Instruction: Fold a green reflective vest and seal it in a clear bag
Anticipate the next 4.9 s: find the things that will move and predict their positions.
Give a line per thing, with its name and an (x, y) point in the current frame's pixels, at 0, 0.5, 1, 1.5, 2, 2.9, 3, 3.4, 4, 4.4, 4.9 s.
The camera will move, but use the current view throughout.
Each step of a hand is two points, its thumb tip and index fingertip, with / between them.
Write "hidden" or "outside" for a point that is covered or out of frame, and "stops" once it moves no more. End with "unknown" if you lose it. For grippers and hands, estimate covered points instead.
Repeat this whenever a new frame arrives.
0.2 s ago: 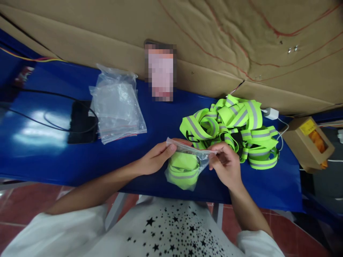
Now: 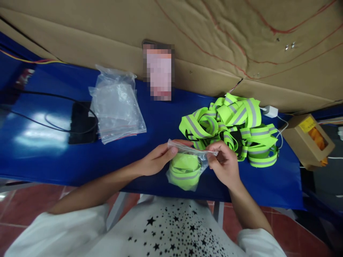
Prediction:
clear zip bag with folded green vest: (185, 168) (188, 170) (189, 174) (188, 173) (189, 175) (186, 177) (187, 177) (187, 176) (183, 176) (183, 178) (183, 184)
left hand: (178, 149)/(191, 147) (183, 181)/(196, 148) (185, 181)/(199, 155) (186, 182)/(199, 151) (187, 181)/(200, 152) (186, 151)/(189, 149) (186, 150)/(185, 148) (186, 151)/(184, 151) (187, 153)/(186, 153) (185, 154)/(186, 155) (186, 161)/(188, 160)
right hand: (207, 154)/(208, 156) (205, 158)/(207, 159) (206, 161)/(207, 160) (205, 162)/(205, 161) (203, 161)/(203, 161) (195, 159)/(193, 156) (196, 158)/(193, 155) (197, 156)/(196, 151) (199, 156)/(198, 155) (199, 159)/(198, 158) (194, 162)/(193, 163)

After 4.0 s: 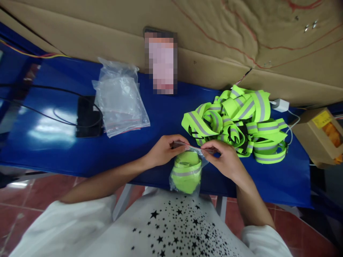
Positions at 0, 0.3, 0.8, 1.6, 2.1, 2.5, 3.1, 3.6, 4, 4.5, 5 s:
clear zip bag with folded green vest: (186, 171) (186, 173) (186, 179) (185, 179) (185, 177) (171, 162) (154, 149) (144, 156) (154, 170) stops
green reflective strap vest with black buckle: (203, 123) (203, 123) (203, 123) (203, 123) (203, 123) (203, 123) (203, 123) (203, 123) (217, 129) (209, 151) (213, 158)
left hand: (191, 147)/(189, 147) (188, 149)/(189, 149) (189, 155)/(191, 155) (189, 152)/(191, 153) (185, 148)/(189, 149) (146, 129)/(148, 113) (116, 128)/(116, 121) (155, 146)/(164, 140) (198, 137)/(208, 122) (192, 172)/(198, 166) (204, 176)/(215, 165)
right hand: (202, 151)/(201, 150) (203, 154)/(201, 153) (197, 156)/(196, 158) (193, 155)/(194, 155) (194, 153)/(195, 153) (201, 148)/(195, 142) (156, 169)/(151, 152) (222, 144)/(235, 121) (235, 145)/(241, 132) (245, 152)/(241, 143) (232, 155)/(218, 141)

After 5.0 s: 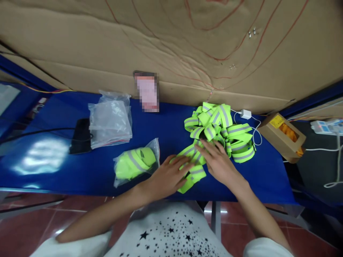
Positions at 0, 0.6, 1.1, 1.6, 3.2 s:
green reflective strap vest with black buckle: (194, 161) (200, 172) (195, 169) (187, 152) (193, 154)
left hand: (187, 179)/(195, 166) (191, 178)/(200, 166) (193, 138)/(196, 131) (180, 115)/(180, 113) (184, 138)/(184, 127)
right hand: (209, 156)/(196, 145) (209, 134)/(210, 126) (215, 135)/(216, 115) (195, 129)/(193, 101) (193, 126)/(191, 125)

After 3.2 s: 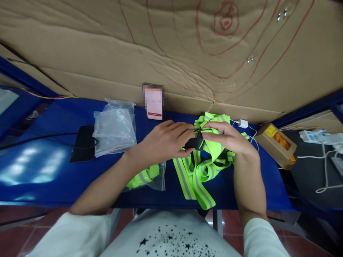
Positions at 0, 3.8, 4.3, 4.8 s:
green reflective strap vest with black buckle: (199, 163) (210, 157) (192, 154) (194, 157)
left hand: (192, 148)/(192, 137) (177, 133)/(176, 132) unknown

